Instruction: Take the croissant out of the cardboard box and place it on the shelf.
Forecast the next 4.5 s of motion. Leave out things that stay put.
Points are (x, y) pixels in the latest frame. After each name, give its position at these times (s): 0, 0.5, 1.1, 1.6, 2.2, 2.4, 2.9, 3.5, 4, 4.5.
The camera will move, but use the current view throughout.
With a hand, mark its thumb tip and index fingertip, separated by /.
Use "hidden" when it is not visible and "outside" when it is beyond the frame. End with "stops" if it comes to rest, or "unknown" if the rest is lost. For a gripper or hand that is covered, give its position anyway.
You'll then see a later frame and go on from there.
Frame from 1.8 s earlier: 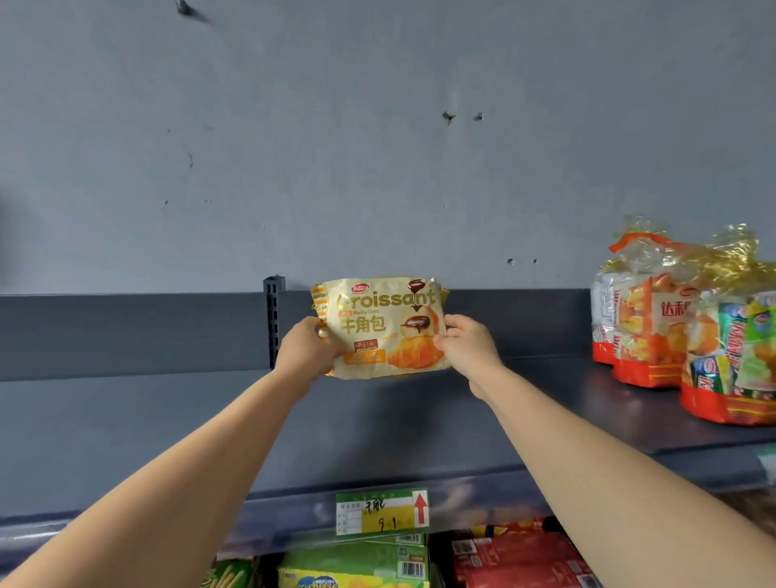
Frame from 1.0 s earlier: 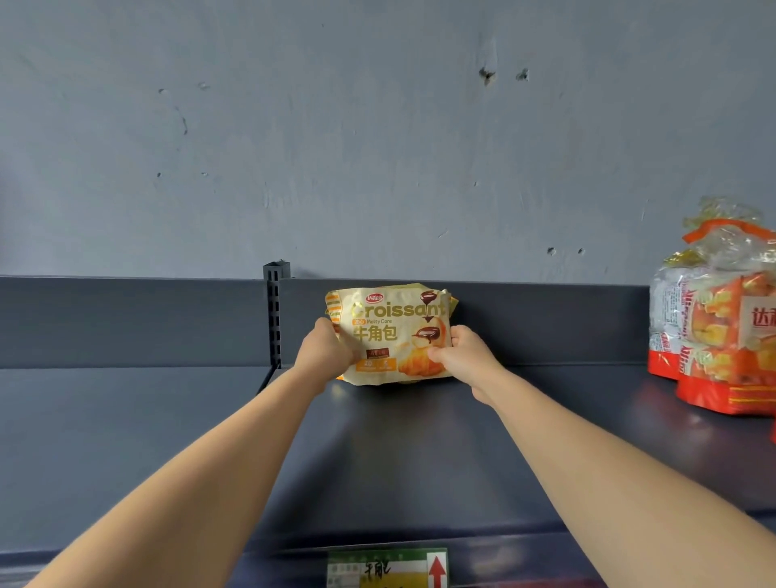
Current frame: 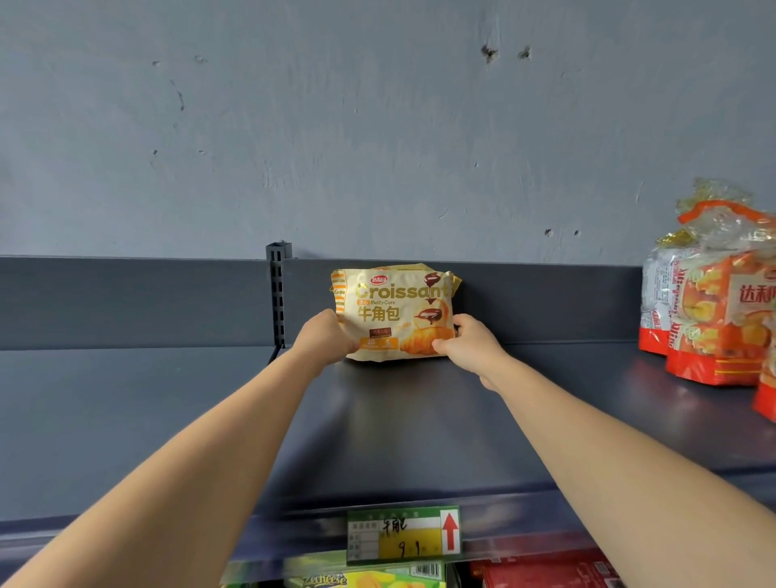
left hand: (353, 343)/(344, 331) (355, 371)/(343, 368) (453, 466)/(456, 427) outside unknown
right hand: (433, 342)/(442, 321) (447, 372)/(457, 347) (631, 515)/(629, 468) unknown

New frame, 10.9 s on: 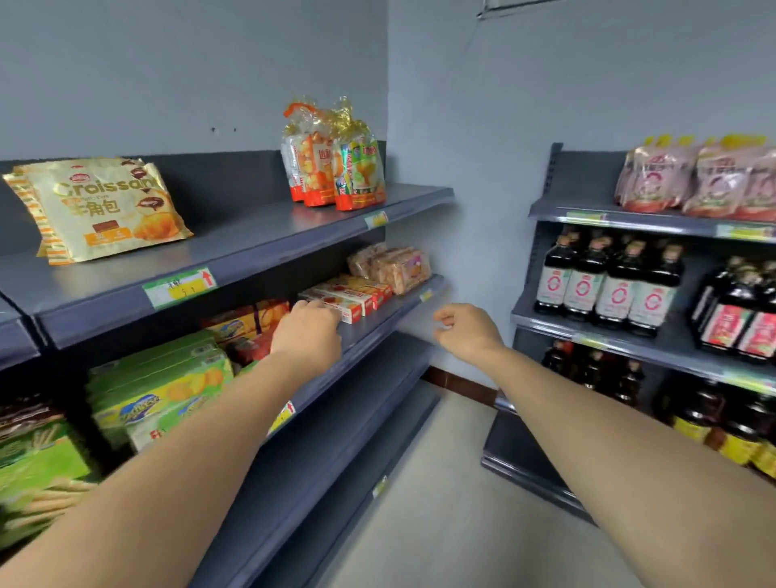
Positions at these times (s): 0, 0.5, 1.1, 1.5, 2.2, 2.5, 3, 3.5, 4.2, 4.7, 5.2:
cream croissant packet: hidden outside outside outside outside outside outside outside (382, 488) (200, 289) (152, 203)
left hand: (332, 333)/(333, 322) (500, 481)/(495, 466) outside outside outside outside outside outside (326, 527)/(318, 500) (112, 310)/(111, 302) (81, 216)/(66, 201)
right hand: (437, 330)/(432, 317) (633, 516)/(622, 487) outside outside outside outside outside outside (430, 473)/(440, 453) (262, 292)/(270, 271) (208, 209)/(209, 186)

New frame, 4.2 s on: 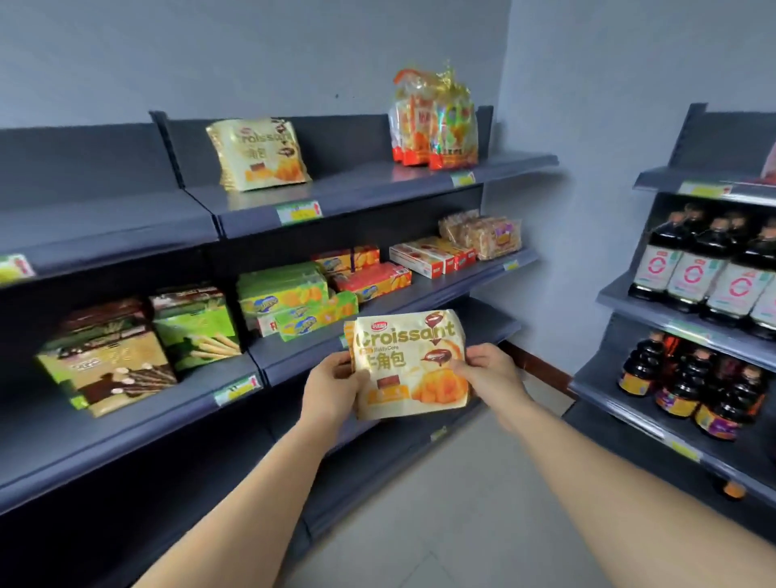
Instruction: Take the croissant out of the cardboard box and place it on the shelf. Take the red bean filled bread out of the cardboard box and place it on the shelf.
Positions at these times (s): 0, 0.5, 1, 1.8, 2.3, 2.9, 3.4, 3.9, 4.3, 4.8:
cream croissant packet: (409, 364) (307, 200) (286, 146) (279, 154) (279, 154) (280, 153) (280, 153) (280, 153) hidden hidden
left hand: (364, 372)/(362, 356) (258, 202)/(258, 199) (246, 151)/(239, 142) (250, 168)/(237, 150) (252, 171)/(233, 156) (262, 179)/(251, 174) (320, 219)/(320, 214) (411, 321)/(411, 316) (538, 405)/(540, 397) (732, 570)/(739, 566)
right hand: (448, 364)/(461, 355) (345, 208)/(353, 196) (320, 152)/(324, 136) (311, 168)/(310, 151) (310, 169)/(312, 154) (324, 177)/(325, 163) (379, 222)/(380, 211) (488, 334)/(487, 322) (654, 472)/(641, 444) outside

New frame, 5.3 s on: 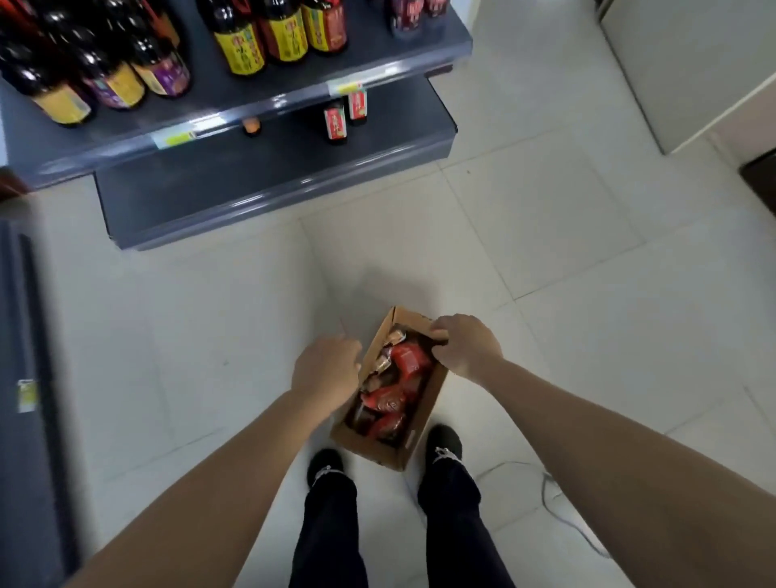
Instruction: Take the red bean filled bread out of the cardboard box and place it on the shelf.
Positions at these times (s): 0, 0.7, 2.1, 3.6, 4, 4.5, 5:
red bean bread packet: (386, 398) (386, 398) (391, 405) outside hidden hidden hidden
red bean bread packet: (410, 358) (410, 358) (402, 369) outside hidden hidden hidden
left hand: (356, 355)/(353, 354) (394, 396)/(390, 387) (393, 405)/(367, 357) outside unknown
right hand: (446, 346)/(429, 325) (419, 372)/(419, 363) (392, 350)/(403, 359) outside/(17, 354) unknown

